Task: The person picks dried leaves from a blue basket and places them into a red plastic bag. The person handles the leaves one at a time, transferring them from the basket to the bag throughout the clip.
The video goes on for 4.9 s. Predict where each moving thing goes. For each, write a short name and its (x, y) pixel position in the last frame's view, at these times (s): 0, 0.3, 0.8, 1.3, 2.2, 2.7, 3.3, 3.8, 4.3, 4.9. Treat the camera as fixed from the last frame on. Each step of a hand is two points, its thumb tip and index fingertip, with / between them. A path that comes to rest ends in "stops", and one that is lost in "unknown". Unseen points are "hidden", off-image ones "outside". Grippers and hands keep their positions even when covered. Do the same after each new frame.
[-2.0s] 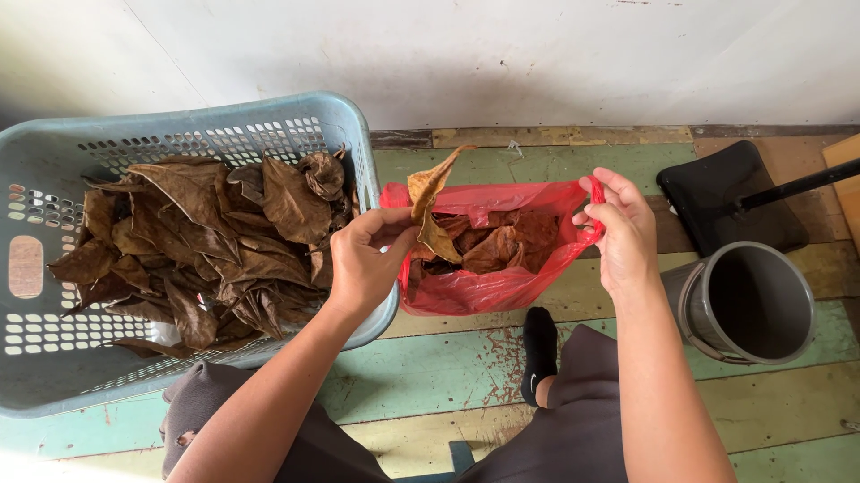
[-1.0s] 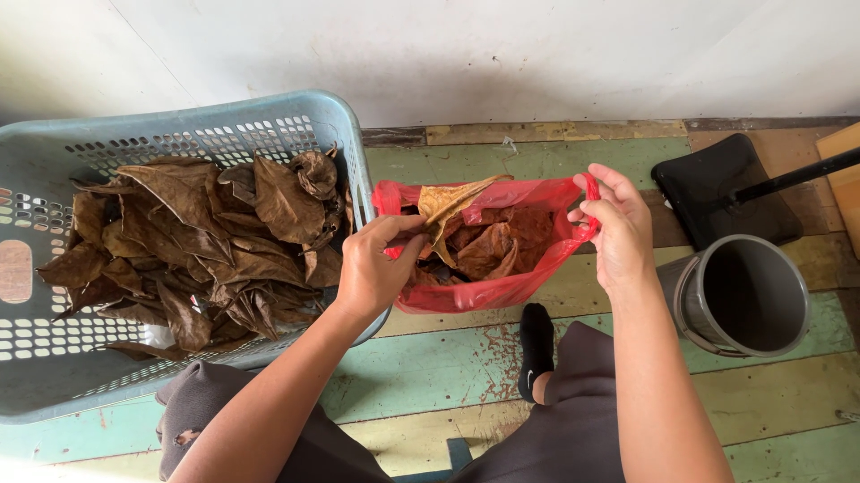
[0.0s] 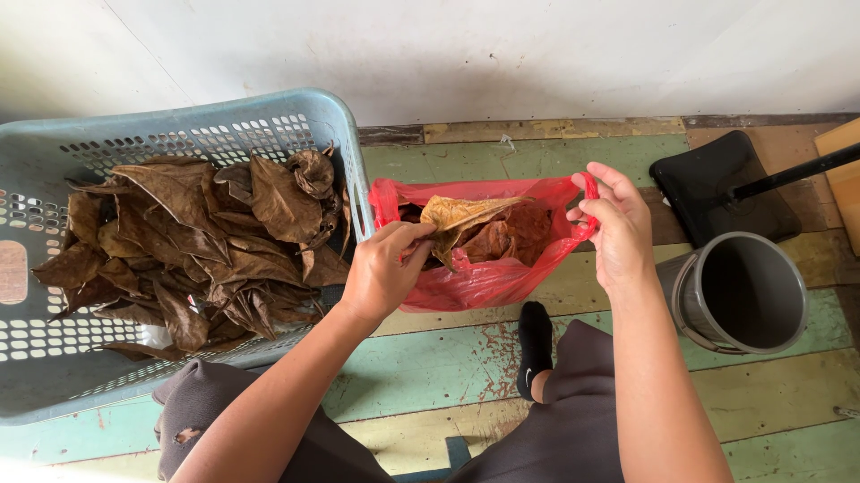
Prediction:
yellow-tan dried leaf: (460, 217) (461, 219) (468, 225) (468, 230) (466, 228) (461, 231) (452, 228) (451, 229) (454, 239) (449, 239)
left hand: (427, 243)/(432, 231) (428, 245)/(434, 232) (432, 250)/(441, 240) (435, 252)/(443, 247) (436, 252)/(446, 243) (431, 253)/(446, 244) (434, 249)/(442, 246) (440, 248)/(441, 247) (430, 264)/(433, 261) (428, 253)/(425, 256)

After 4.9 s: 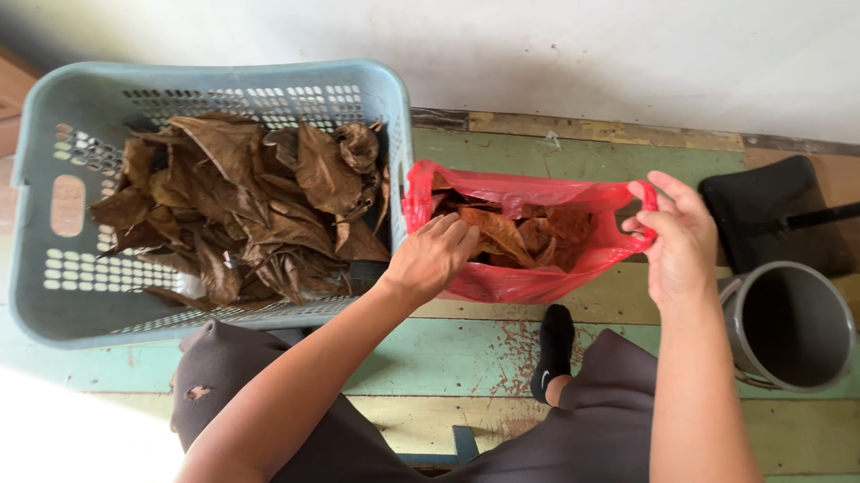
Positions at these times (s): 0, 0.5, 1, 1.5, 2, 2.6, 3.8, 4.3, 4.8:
large brown dried leaf: (226, 150) (226, 150) (226, 150) (226, 150) (226, 145) (194, 125) (284, 78) (293, 81) (287, 87)
left hand: (468, 240)/(465, 244) (389, 190)/(404, 174) (295, 167)/(287, 145) (241, 186)/(223, 163) (259, 191)/(231, 171) (184, 167)/(185, 140) (276, 137)/(261, 131) (287, 135)/(271, 141) (289, 133)/(275, 147)
right hand: (643, 213)/(650, 177) (643, 212)/(650, 178) (638, 208)/(642, 177) (633, 204)/(636, 174) (633, 206)/(636, 176) (628, 205)/(629, 176) (624, 214)/(623, 184) (616, 212)/(614, 184) (617, 212)/(615, 186)

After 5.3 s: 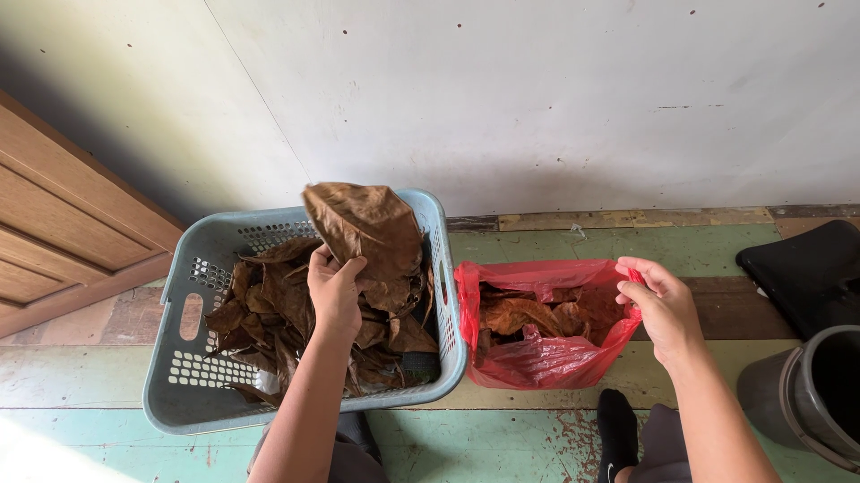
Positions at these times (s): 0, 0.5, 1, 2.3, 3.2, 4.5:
large brown dried leaf: (365, 229) (372, 250) (375, 252) stops
left hand: (362, 258)/(342, 247) (369, 262)/(353, 254) (378, 253)/(366, 245) (372, 249)/(368, 245) (377, 249)/(374, 245) (379, 252)/(376, 245)

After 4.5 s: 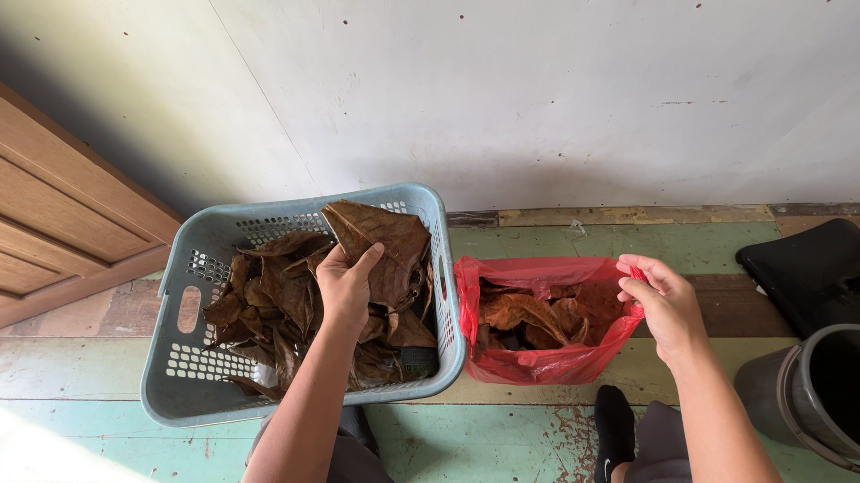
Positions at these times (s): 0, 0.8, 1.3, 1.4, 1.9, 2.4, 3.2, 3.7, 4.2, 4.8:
large brown dried leaf: (380, 246) (378, 235) (382, 237) (385, 237) (385, 241) (402, 266) (399, 263) (378, 245) (378, 241) (451, 282)
left hand: (379, 246)/(375, 238) (381, 247)/(380, 250) (380, 243)/(380, 250) (382, 243)/(382, 243) (384, 245)/(382, 245) (380, 244)/(377, 259) (377, 251)/(373, 234) (380, 259)/(398, 262) (416, 280)/(424, 282) (473, 333)/(489, 323)

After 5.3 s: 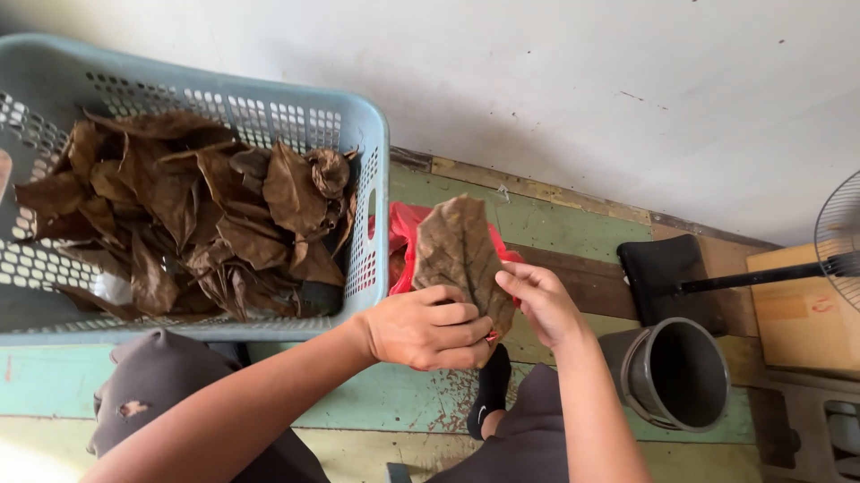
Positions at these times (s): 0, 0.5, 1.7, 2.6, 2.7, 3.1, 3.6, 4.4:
red plastic bag: (407, 241) (444, 316) (430, 323) (468, 297) (469, 298) (472, 292) (476, 280) (473, 269)
large brown dried leaf: (461, 262) (501, 245) (477, 262) (460, 227) (460, 226) (457, 229) (476, 252) (479, 279)
left hand: (481, 355)/(487, 344) (439, 261)/(461, 220) (455, 256)/(457, 244) (434, 233)/(434, 220) (434, 232)/(434, 219) (436, 232)/(438, 216) (458, 262)/(464, 254) (461, 297)/(465, 289)
right hand: (496, 273)/(492, 274) (537, 259)/(534, 263) (520, 271)/(526, 279) (571, 249)/(560, 236) (571, 250)/(560, 237) (568, 251)/(557, 238) (566, 251)/(555, 239) (559, 260)/(550, 247)

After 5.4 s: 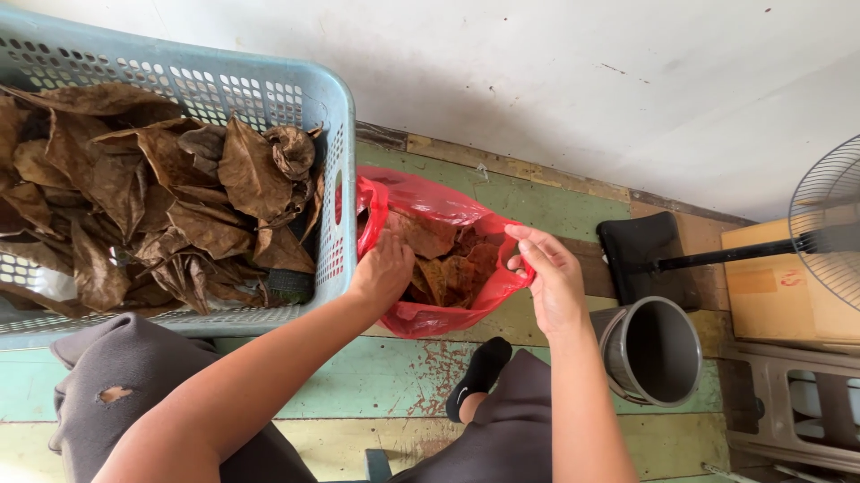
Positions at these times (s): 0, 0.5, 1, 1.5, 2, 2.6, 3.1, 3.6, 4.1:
left hand: (404, 256)/(405, 245) (412, 263)/(411, 262) (302, 213)/(315, 194) (187, 258)/(213, 242) (180, 290)/(200, 278) (180, 284)/(199, 269) (180, 277)/(200, 263) (192, 278)/(198, 269) (202, 238)/(205, 242)
right hand: (524, 243)/(515, 227) (542, 236)/(539, 222) (539, 239)/(535, 234) (538, 231)/(538, 231) (541, 235)/(538, 230) (535, 234)/(529, 231) (537, 232)/(530, 228) (534, 232)/(529, 230) (541, 229)/(535, 225)

